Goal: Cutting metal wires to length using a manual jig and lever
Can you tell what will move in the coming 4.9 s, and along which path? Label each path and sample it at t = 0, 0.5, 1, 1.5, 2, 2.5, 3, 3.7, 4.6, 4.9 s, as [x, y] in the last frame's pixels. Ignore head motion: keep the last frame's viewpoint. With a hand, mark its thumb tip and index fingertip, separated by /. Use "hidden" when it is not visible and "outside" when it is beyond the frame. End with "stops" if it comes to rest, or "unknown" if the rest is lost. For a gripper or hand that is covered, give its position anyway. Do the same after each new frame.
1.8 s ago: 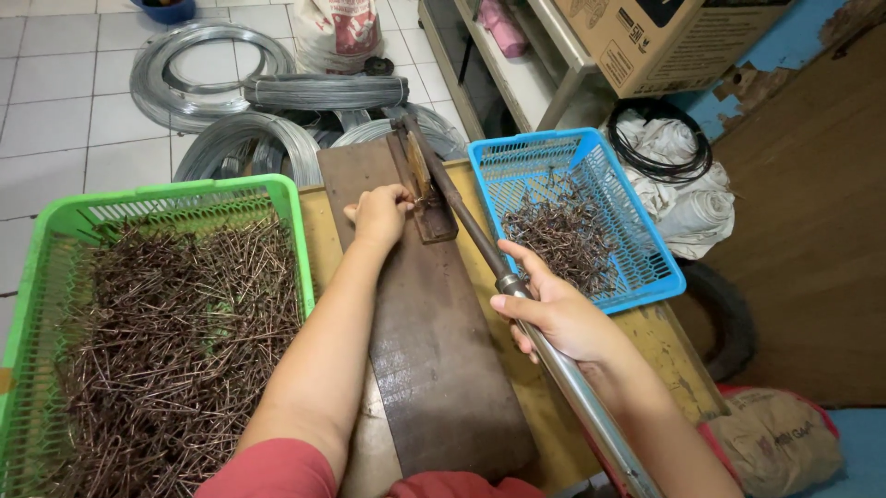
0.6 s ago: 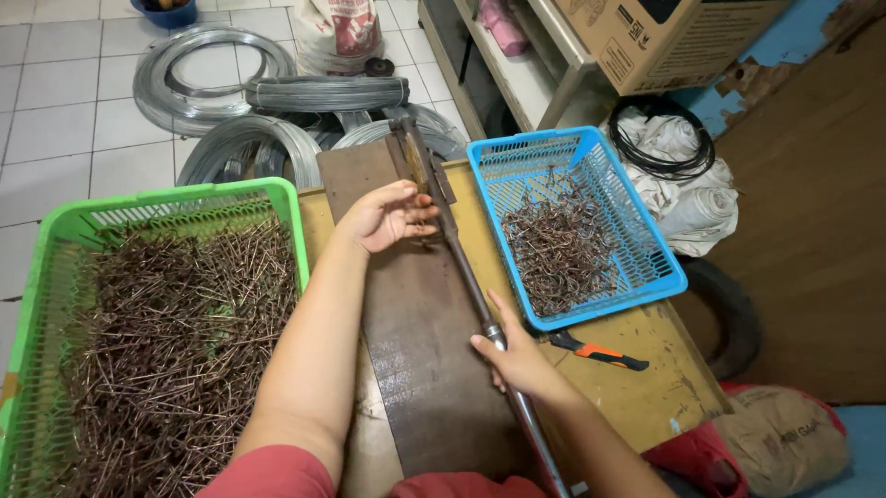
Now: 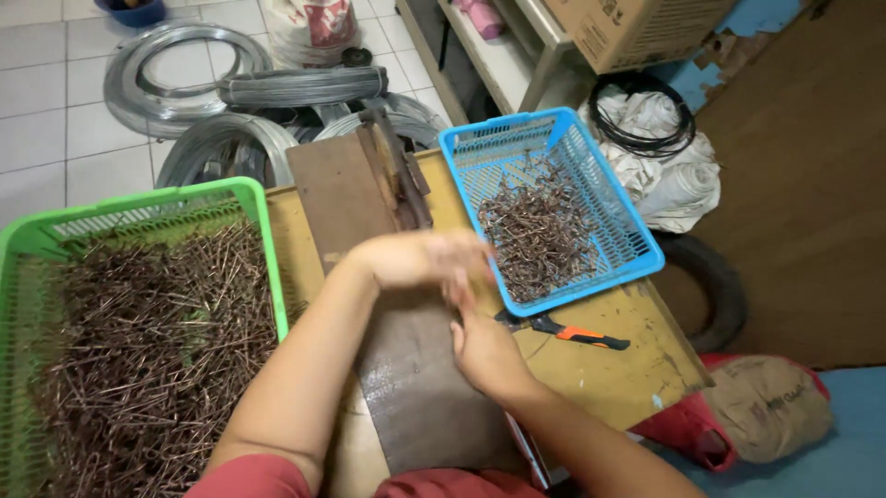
bent copper wire piece: hidden hidden hidden hidden hidden hidden [248, 280] [196, 250] [267, 252] [281, 239]
left hand: [464, 279]/[494, 257] [515, 266]/[515, 248] [505, 289]/[510, 267] [226, 264]/[176, 251] [257, 292]/[211, 283] [251, 296]/[226, 293] [244, 283]/[241, 280] [193, 261]/[209, 258] [260, 260]/[261, 254] [273, 259]/[279, 253]
right hand: [451, 322]/[455, 285] [458, 331]/[459, 342] [458, 333]/[461, 342] [459, 335]/[442, 305] stops

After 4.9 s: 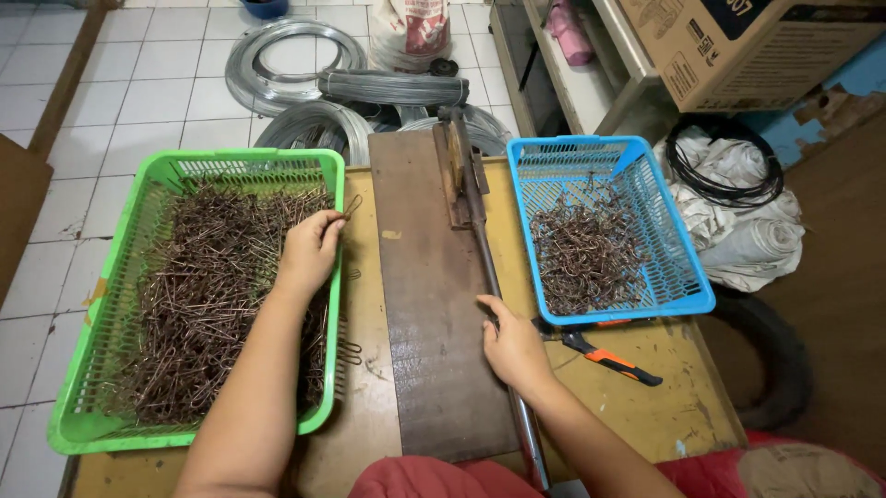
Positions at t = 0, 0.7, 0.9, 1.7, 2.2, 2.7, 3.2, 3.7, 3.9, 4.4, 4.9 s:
long steel jig lever: [498, 310] [498, 311] [500, 311] [500, 319] [502, 319] [516, 270] [512, 267] [505, 275] [506, 282] [500, 303] [501, 309]
bent copper wire piece: [350, 208] [387, 231] [402, 238] [403, 246] [398, 247] [429, 198] [441, 190] [452, 194] stops
left hand: [340, 223]/[346, 219] [374, 238]/[384, 234] [385, 247]/[396, 240] [390, 251]/[396, 245] [390, 258]/[398, 248] [426, 204]/[428, 193] [433, 199]/[433, 187] [452, 197]/[448, 184] stops
right hand: [489, 326]/[478, 300] [489, 325]/[477, 299] [489, 326]/[475, 299] [484, 324]/[495, 276] [485, 323]/[493, 279] [497, 281]/[509, 234] [495, 280]/[506, 231] [485, 293]/[498, 239] [486, 297]/[502, 241] [479, 312]/[492, 259] [482, 316]/[492, 269]

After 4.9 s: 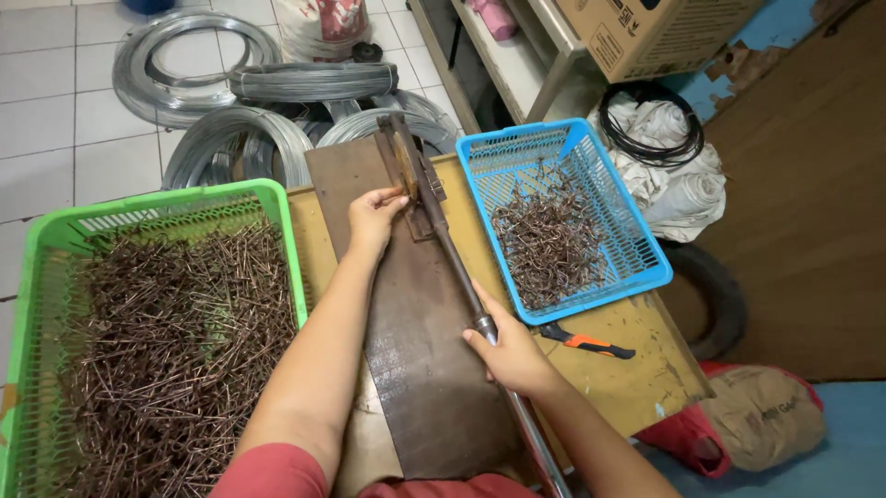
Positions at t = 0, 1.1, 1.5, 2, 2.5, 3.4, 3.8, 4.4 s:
long steel jig lever: [485, 325] [478, 319] [473, 324] [473, 322] [474, 323] [476, 329] [491, 300] [485, 327]
left hand: [407, 198]/[400, 186] [536, 272]/[530, 227] [529, 282]/[528, 237] [531, 283]/[531, 237] [533, 277]/[528, 235] [398, 200]/[399, 198] [399, 210]/[402, 208] [396, 197]/[389, 207]
right hand: [468, 337]/[468, 284] [457, 330]/[475, 312] [466, 329]/[477, 327] [468, 340]/[476, 321] [468, 335]/[478, 322] [464, 345]/[475, 312] [477, 324]/[488, 271] [470, 344]/[481, 297]

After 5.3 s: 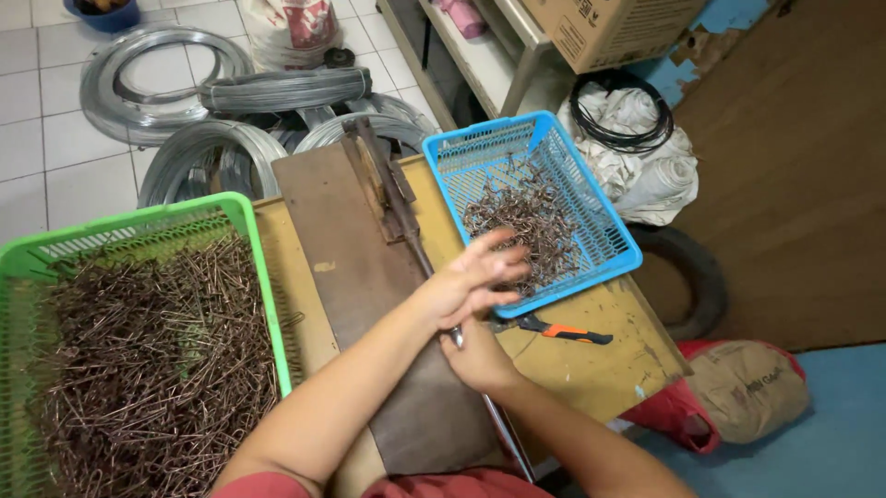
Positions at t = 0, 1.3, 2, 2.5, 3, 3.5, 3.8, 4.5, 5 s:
left hand: [504, 267]/[509, 232] [256, 310]/[233, 308] [224, 304]/[221, 300] [216, 294]/[151, 268] [183, 277]/[180, 257] [275, 316]/[263, 298] [257, 310]/[251, 307] [247, 327]/[245, 315] [228, 320]/[228, 332]

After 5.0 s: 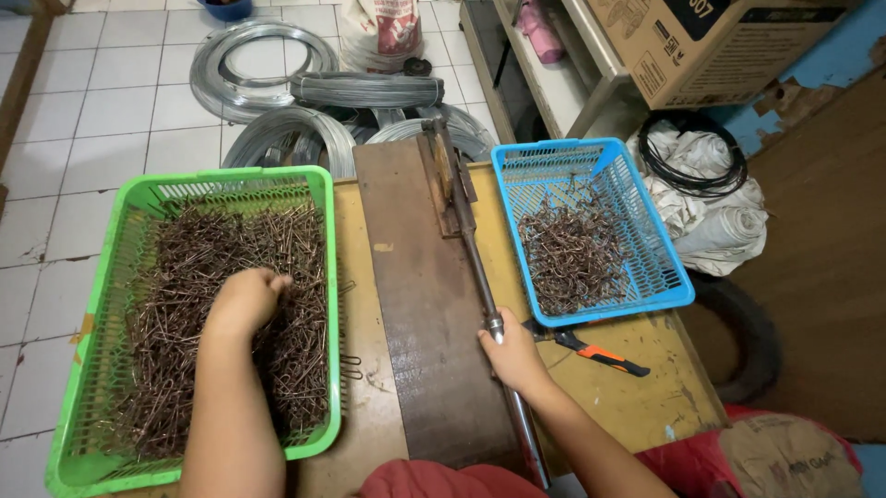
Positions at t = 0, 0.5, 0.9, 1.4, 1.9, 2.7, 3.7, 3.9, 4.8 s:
long steel jig lever: [494, 324] [495, 323] [496, 324] [513, 277] [507, 279] [499, 307] [490, 314] stops
bent copper wire piece: [288, 284] [258, 245] [309, 237] [410, 216] [430, 193] [436, 196] [449, 190] stops
left hand: [286, 280]/[283, 291] [266, 246]/[260, 255] [298, 246]/[298, 233] [407, 210]/[402, 206] [423, 197]/[420, 195] [429, 193]/[424, 185] [437, 192]/[429, 184] [437, 181]/[422, 177] [549, 277]/[544, 233]
right hand: [482, 335]/[484, 320] [482, 335]/[485, 319] [479, 335]/[490, 302] [497, 290]/[505, 247] [491, 293]/[500, 247] [484, 320]/[492, 270] [475, 322]/[481, 284] [477, 322]/[485, 284] [470, 325]/[481, 305]

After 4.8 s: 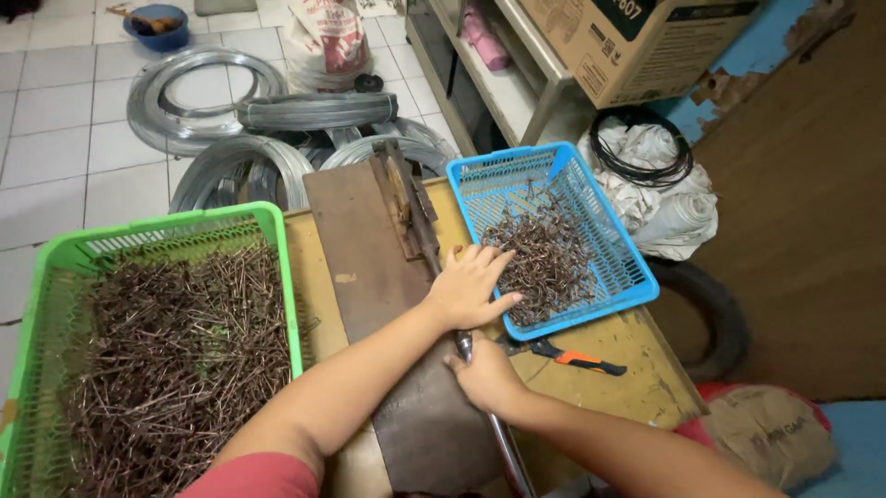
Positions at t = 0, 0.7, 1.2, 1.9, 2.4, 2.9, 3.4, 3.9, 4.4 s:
long steel jig lever: [464, 338] [464, 339] [467, 340] [468, 344] [466, 345] [467, 349] [475, 303] [476, 308] [468, 347]
bent copper wire piece: [407, 213] [407, 213] [407, 213] [407, 213] [399, 219] [401, 221] [396, 231] [409, 244] [364, 216]
left hand: [522, 299]/[511, 252] [521, 296]/[512, 251] [518, 296]/[512, 253] [380, 243]/[356, 207] [388, 223]/[392, 211] [392, 227]/[392, 212] [391, 229]/[391, 231] [407, 243]/[407, 242] [353, 197]/[353, 205]
right hand: [446, 357]/[456, 333] [458, 355]/[465, 336] [462, 350]/[471, 341] [460, 355]/[469, 354] [455, 355]/[465, 356] [452, 363]/[466, 317] [474, 313]/[469, 274] [472, 313]/[466, 280] [451, 360]/[463, 314]

